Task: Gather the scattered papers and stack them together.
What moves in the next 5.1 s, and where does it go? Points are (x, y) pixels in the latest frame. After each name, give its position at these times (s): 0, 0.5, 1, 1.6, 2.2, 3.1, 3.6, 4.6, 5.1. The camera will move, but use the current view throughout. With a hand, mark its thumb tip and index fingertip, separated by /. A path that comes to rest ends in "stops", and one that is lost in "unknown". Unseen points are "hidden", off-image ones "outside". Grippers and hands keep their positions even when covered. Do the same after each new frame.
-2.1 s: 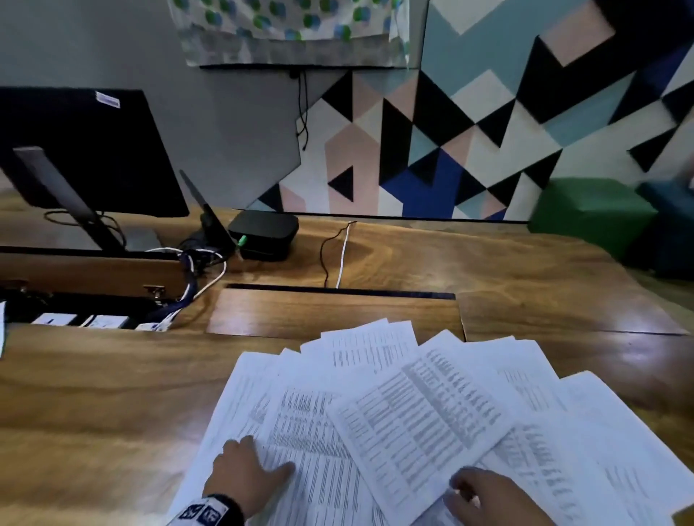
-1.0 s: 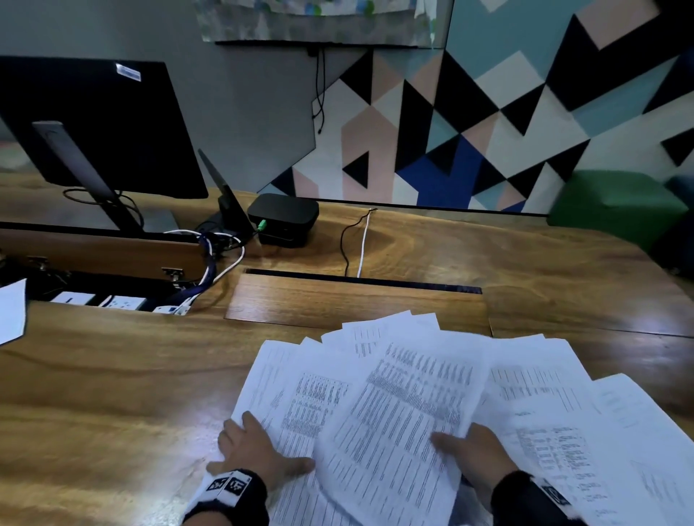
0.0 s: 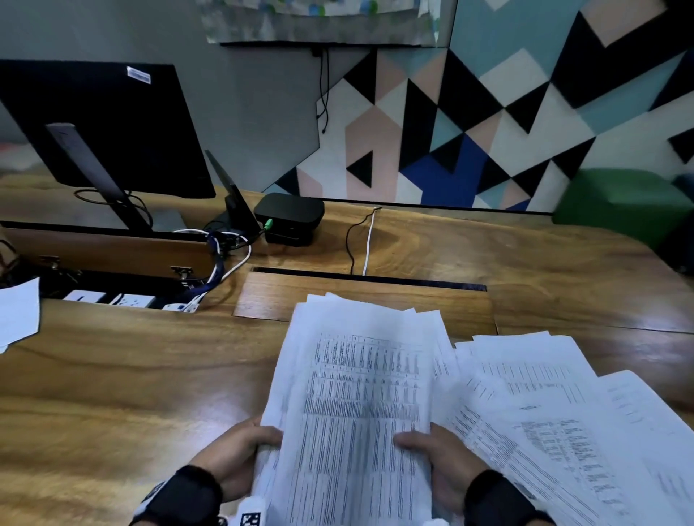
stack of printed papers: (349, 418) (360, 420) (326, 446) (321, 447) (316, 465) (323, 464) (335, 471) (331, 491) (316, 464)
creased printed sheets: hidden (515, 479) (461, 467) (470, 474) (423, 433) (465, 387) (421, 336) (379, 397) (383, 459)
left hand: (292, 456)/(310, 431) (312, 440)/(314, 413) (285, 455)/(285, 441) (272, 456)/(276, 453) (267, 459)/(273, 452) (276, 473)/(282, 460) (279, 484)/(294, 462) (309, 460)/(317, 461) (287, 467)/(299, 461)
right hand: (392, 445)/(384, 434) (410, 429)/(413, 409) (476, 479)/(512, 437) (521, 432)/(517, 438) (435, 410)/(464, 408) (491, 377)/(477, 367) (430, 326)/(405, 327) (418, 377)/(416, 384) (421, 421)/(428, 424)

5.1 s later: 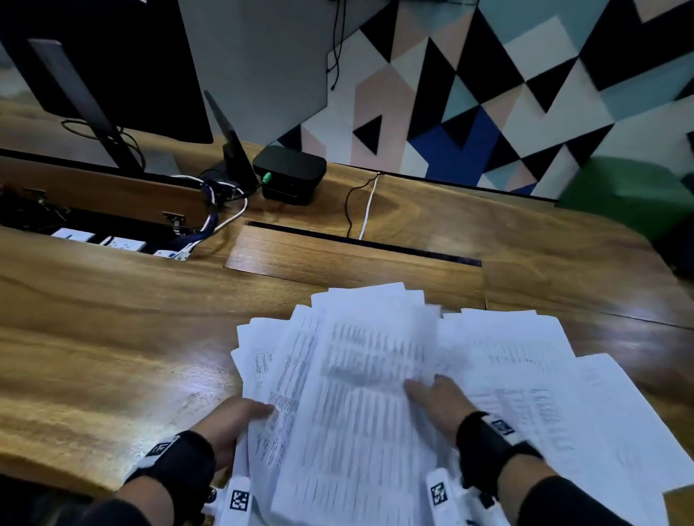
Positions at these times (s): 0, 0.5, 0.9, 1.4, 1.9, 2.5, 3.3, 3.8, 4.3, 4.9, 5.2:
stack of printed papers: (298, 412) (312, 419) (312, 424) (302, 427) (302, 433) (307, 432) (297, 426) (320, 407) (315, 407) (312, 406) (301, 408)
thin bunch of printed sheets: hidden (401, 360) (398, 357) (449, 391) (452, 428) (456, 433) (355, 379) hidden hidden hidden hidden
thin bunch of printed sheets: hidden hidden hidden hidden hidden hidden hidden (468, 411) (441, 406) (421, 380) (447, 317)
left hand: (270, 413)/(282, 409) (268, 414)/(272, 404) (267, 418)/(268, 410) (256, 423)/(259, 416) (256, 427)/(259, 421) (260, 423)/(264, 419) (277, 422)/(287, 407) (286, 409)/(285, 399) (282, 409)/(277, 402) (274, 407)/(272, 405) (269, 411)/(270, 405)
right hand: (403, 381)/(409, 386) (423, 377)/(448, 374) (402, 391)/(431, 382) (484, 371)/(477, 365) (507, 424)/(476, 374) (498, 418)/(490, 395) (395, 383)/(396, 375) (434, 408)/(471, 419) (474, 436)/(473, 440) (447, 387)/(439, 385) (474, 318)/(469, 303)

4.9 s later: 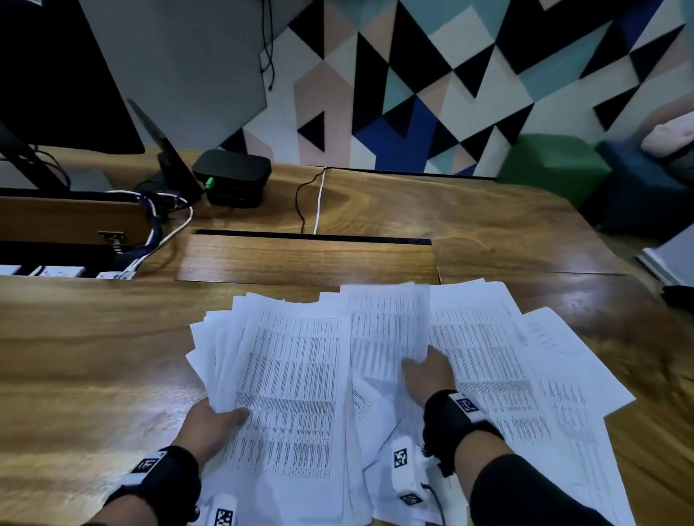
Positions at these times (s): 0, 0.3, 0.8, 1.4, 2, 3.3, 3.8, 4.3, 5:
stack of printed papers: (284, 403) (273, 407) (282, 407) (287, 410) (312, 398) (366, 398) (361, 404) (327, 377) (276, 398)
thin bunch of printed sheets: (385, 358) (395, 292) (307, 402) hidden hidden hidden hidden hidden hidden
thin bunch of printed sheets: (486, 374) (486, 374) (486, 374) (476, 385) (479, 386) (566, 338) (433, 394) hidden hidden
bunch of printed sheets: hidden hidden hidden hidden hidden hidden hidden (429, 378) (395, 382)
left hand: (245, 412)/(243, 410) (240, 416)/(240, 410) (251, 403)/(261, 404) (246, 423)/(248, 411) (279, 407)/(278, 394) (327, 395)/(327, 385) (316, 392)/(327, 395) (286, 400)/(291, 387) (233, 419)/(230, 412)
right hand: (409, 359)/(402, 359) (417, 287)/(414, 275) (342, 371)/(351, 356) (475, 382)/(534, 386) (500, 396)/(503, 397) (557, 342)/(551, 329) (429, 377)/(431, 370) (420, 402)/(468, 389) (421, 399)/(432, 397)

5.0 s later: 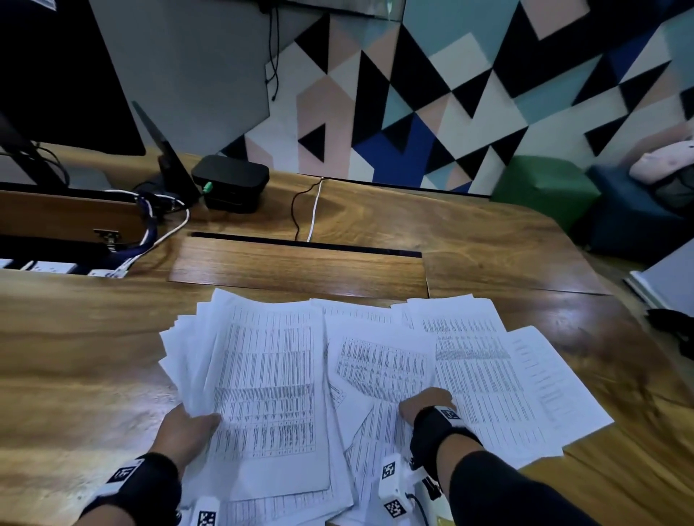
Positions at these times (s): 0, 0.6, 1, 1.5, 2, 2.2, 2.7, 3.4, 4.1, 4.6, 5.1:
stack of printed papers: (260, 401) (258, 399) (255, 403) (255, 401) (255, 402) (257, 403) (256, 412) (279, 412) (288, 403) (309, 395) (310, 402)
bunch of printed sheets: (380, 390) (362, 377) (359, 376) (355, 366) (354, 366) (351, 365) (377, 278) (293, 423) hidden hidden hidden
fanned bunch of printed sheets: (493, 377) (493, 377) (493, 377) (493, 377) (493, 377) (493, 377) (493, 377) (493, 377) (482, 390) (479, 387) (496, 379)
left hand: (216, 421)/(213, 413) (216, 423)/(214, 416) (208, 427)/(209, 416) (208, 426)/(209, 416) (210, 423)/(210, 416) (210, 423)/(210, 415) (221, 424)/(223, 412) (241, 416)/(238, 404) (249, 404)/(247, 400) (276, 399)/(277, 398) (274, 404)/(270, 398)
right hand: (405, 409)/(415, 408) (388, 376)/(389, 387) (378, 393)/(421, 393) (366, 388)/(404, 386) (369, 383)/(385, 383) (367, 383)/(371, 383) (414, 272)/(411, 256) (337, 383)/(343, 385) (487, 425)/(526, 420) (502, 428)/(537, 415) (511, 433)/(513, 432)

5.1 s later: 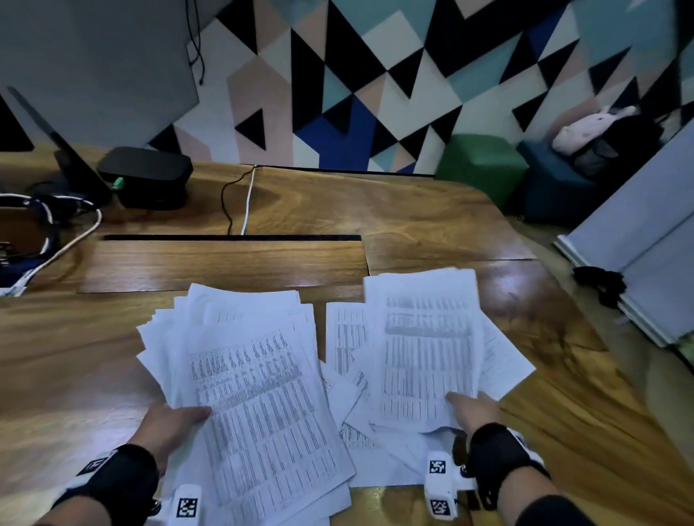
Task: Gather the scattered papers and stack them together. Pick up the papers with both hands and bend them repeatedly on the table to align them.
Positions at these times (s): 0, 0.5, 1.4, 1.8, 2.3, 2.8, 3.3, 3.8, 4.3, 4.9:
stack of printed papers: (252, 401) (256, 401) (254, 400) (256, 398) (255, 400) (255, 403) (262, 384) (259, 390) (279, 395) (302, 306)
fanned bunch of printed sheets: (423, 352) (430, 366) (392, 374) (377, 370) (372, 374) (368, 314) (243, 367) hidden hidden hidden
left hand: (210, 410)/(207, 404) (210, 413)/(210, 408) (210, 411)/(209, 409) (210, 411)/(210, 406) (210, 411)/(209, 407) (210, 411)/(211, 402) (200, 421)/(212, 417) (220, 408)/(223, 399) (230, 406)/(239, 392) (251, 341)/(242, 325)
right hand: (449, 399)/(451, 398) (426, 397)/(437, 401) (431, 396)/(430, 392) (415, 395)/(417, 396) (391, 403)/(420, 396) (393, 327)/(393, 316) (316, 376)/(315, 372) (303, 387)/(322, 377) (318, 388)/(317, 375) (345, 335)/(344, 327)

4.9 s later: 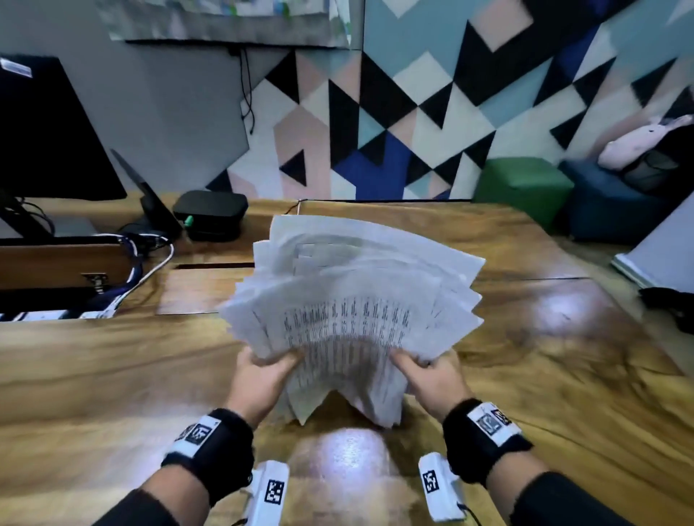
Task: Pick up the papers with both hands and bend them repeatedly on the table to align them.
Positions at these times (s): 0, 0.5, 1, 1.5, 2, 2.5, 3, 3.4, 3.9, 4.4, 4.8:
stack of printed papers: (349, 320) (355, 318) (328, 350) (348, 369) (366, 297) (357, 330) (352, 339) (348, 350) (342, 356) (345, 334) (357, 308)
left hand: (305, 352)/(297, 337) (309, 349)/(306, 341) (314, 364)/(317, 368) (226, 333)/(259, 344) (281, 346)/(280, 337) (271, 349)/(266, 337) (265, 350)/(261, 342) (278, 367)/(274, 361) (284, 381)/(273, 378) (313, 313)/(311, 308) (304, 294)/(296, 287)
right hand: (390, 347)/(389, 339) (391, 361)/(396, 361) (373, 386)/(369, 375) (427, 378)/(427, 358) (445, 330)/(450, 332) (447, 345)/(447, 347) (440, 346)/(445, 351) (426, 368)/(426, 373) (421, 376)/(422, 380) (422, 310)/(426, 312) (402, 313)/(404, 297)

